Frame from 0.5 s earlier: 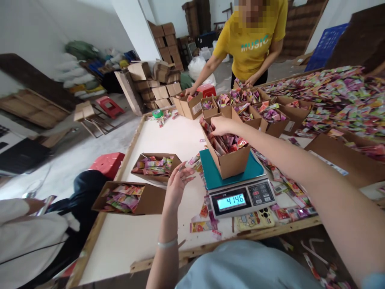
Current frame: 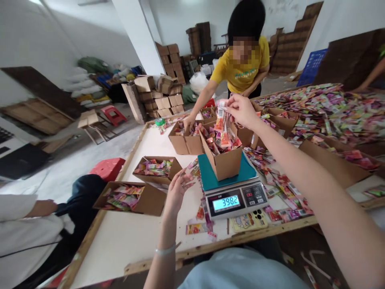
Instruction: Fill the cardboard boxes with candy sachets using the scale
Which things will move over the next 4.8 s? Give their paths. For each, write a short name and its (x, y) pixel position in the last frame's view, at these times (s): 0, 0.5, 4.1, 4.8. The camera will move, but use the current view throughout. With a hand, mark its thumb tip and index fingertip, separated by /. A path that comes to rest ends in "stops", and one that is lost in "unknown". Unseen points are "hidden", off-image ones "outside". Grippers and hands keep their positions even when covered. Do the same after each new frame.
few orange and white candy sachets: (221, 117) (229, 126) hidden hidden
left hand: (183, 175)/(185, 170) (191, 192)/(192, 185) (189, 158)/(195, 151) (189, 186)/(187, 178)
right hand: (218, 110)/(227, 108) (226, 117)/(230, 115) (277, 169)/(288, 154) (275, 155)/(285, 141)

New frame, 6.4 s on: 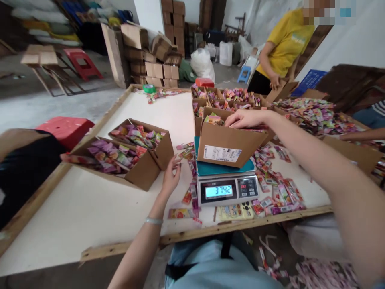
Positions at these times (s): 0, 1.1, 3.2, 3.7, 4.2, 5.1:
labelled cardboard box of candy sachets: (229, 141) (229, 141) (229, 141) (220, 147) (130, 172) (132, 168)
left hand: (180, 166)/(177, 156) (180, 165)/(175, 157) (176, 165)/(173, 157) (187, 165)/(182, 156) (111, 180)/(112, 173) (228, 219)/(222, 210)

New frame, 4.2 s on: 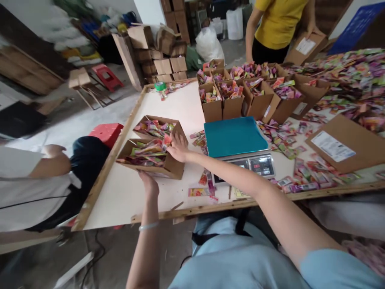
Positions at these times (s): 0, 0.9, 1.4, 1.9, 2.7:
smartphone in a cream patterned case: (242, 193) (242, 193) (260, 185) (279, 186) (226, 173)
left hand: (139, 165)/(140, 160) (241, 194)/(236, 187) (248, 197)/(244, 185) (284, 203)/(275, 172) (212, 155)/(247, 156)
right hand: (166, 143)/(164, 133) (259, 181)/(266, 189) (273, 179)/(278, 180) (298, 183)/(302, 170) (245, 217)/(246, 219)

